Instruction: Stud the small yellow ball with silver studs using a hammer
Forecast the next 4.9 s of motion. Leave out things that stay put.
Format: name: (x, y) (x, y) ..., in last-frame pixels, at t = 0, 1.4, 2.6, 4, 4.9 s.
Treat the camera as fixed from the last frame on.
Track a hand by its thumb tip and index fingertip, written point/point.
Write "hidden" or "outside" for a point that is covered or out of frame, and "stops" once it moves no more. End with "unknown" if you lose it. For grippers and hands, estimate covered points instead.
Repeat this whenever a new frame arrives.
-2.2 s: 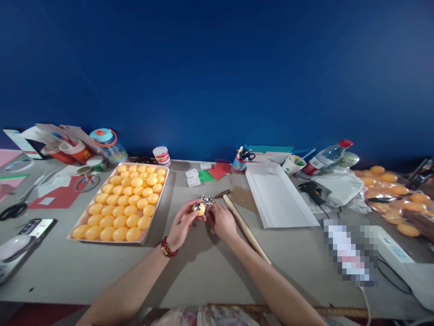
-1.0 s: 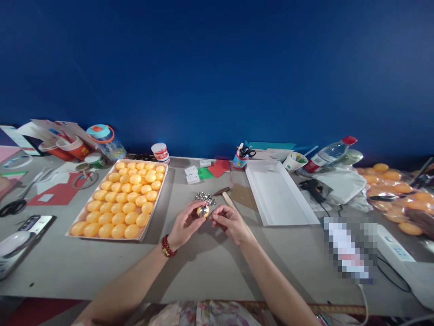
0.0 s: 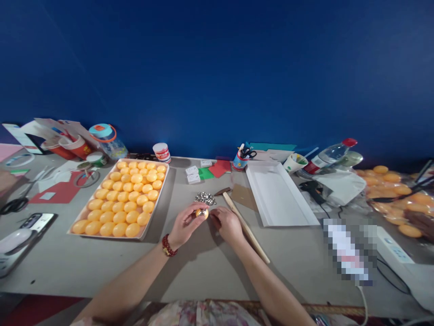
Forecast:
small yellow ball with silver studs: (203, 213) (209, 217) (207, 220) (202, 223) (193, 222)
left hand: (203, 216)/(207, 209) (204, 218)/(208, 207) (203, 215)/(210, 212) (204, 215)/(209, 219) (198, 204)/(197, 218)
right hand: (214, 215)/(208, 216) (209, 222)/(208, 209) (206, 225)/(203, 210) (201, 229)/(201, 214) (198, 235)/(202, 208)

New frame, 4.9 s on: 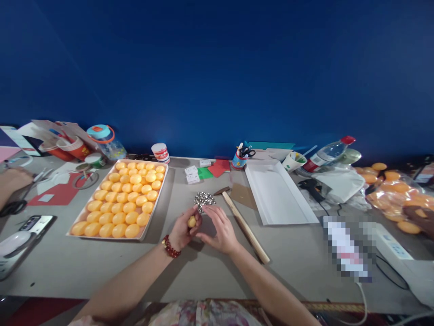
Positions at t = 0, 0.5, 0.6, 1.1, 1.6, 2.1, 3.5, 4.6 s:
small yellow ball with silver studs: (193, 222) (192, 224) (192, 224) (204, 216) (206, 216) (207, 215) (204, 212) (202, 208)
left hand: (197, 204)/(197, 218) (198, 207)/(196, 222) (198, 207)/(196, 222) (199, 209)/(209, 207) (207, 222)/(207, 205) (204, 220)/(206, 204) (205, 221)/(204, 207) (201, 214)/(203, 204)
right hand: (197, 235)/(201, 208) (198, 235)/(201, 208) (197, 235)/(201, 209) (205, 223)/(201, 210) (208, 223)/(208, 209) (207, 222)/(209, 207) (214, 216)/(210, 215) (214, 215)/(211, 216)

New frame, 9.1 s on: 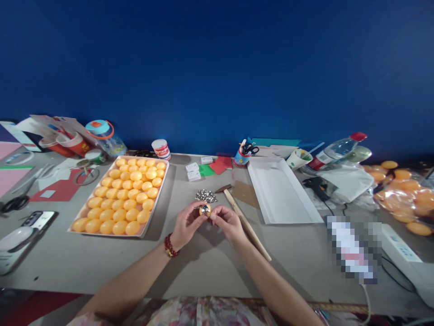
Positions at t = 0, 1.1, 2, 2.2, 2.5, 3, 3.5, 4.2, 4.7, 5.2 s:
left hand: (206, 216)/(206, 204) (205, 215)/(206, 204) (205, 215)/(206, 204) (205, 215)/(206, 204) (205, 215)/(206, 205) (205, 216)/(206, 205) (205, 216)/(207, 206) (205, 217)/(207, 206) (204, 216)/(205, 204) (200, 211)/(199, 198)
right hand: (212, 214)/(213, 218) (212, 213)/(213, 217) (213, 213)/(213, 217) (213, 213)/(213, 217) (213, 213)/(213, 217) (212, 215)/(213, 218) (212, 216)/(213, 218) (212, 216)/(213, 219) (222, 207)/(222, 211) (240, 208)/(237, 206)

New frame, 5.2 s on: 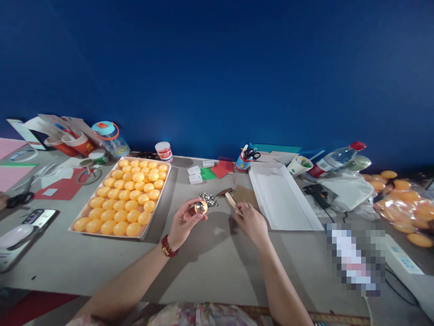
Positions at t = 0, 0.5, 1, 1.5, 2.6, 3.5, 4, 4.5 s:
wooden-handled hammer: (244, 221) (235, 222) (231, 227) (235, 226) (240, 218) (236, 228) (237, 231) (237, 227)
right hand: (240, 213)/(238, 210) (226, 219)/(224, 217) (223, 221)/(220, 220) (226, 219)/(222, 218) (233, 214)/(229, 213) (228, 226)/(224, 221) stops

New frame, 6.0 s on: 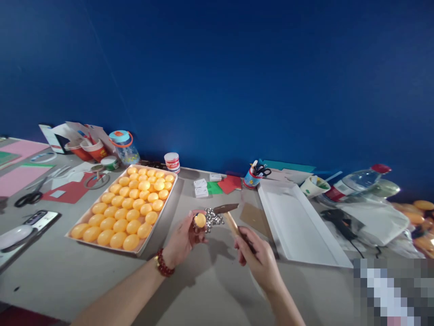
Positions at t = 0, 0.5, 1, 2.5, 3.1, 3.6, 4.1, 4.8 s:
small yellow ball with silver studs: (200, 220) (204, 222) (196, 232) (216, 243) (216, 253) (219, 257) (221, 255) (218, 247)
wooden-handled hammer: (244, 241) (253, 240) (257, 239) (262, 249) stops
left hand: (193, 212)/(205, 215) (201, 222)/(203, 214) (193, 217)/(203, 233) (219, 254)/(219, 234) (226, 265)/(224, 242) (227, 270)/(229, 245) (227, 268)/(229, 244) (221, 262)/(223, 233)
right hand: (238, 236)/(234, 237) (246, 232)/(242, 220) (252, 230)/(249, 222) (224, 236)/(214, 231) (220, 239)/(217, 253) (225, 239)/(214, 256) (226, 236)/(215, 253) (227, 233)/(216, 256)

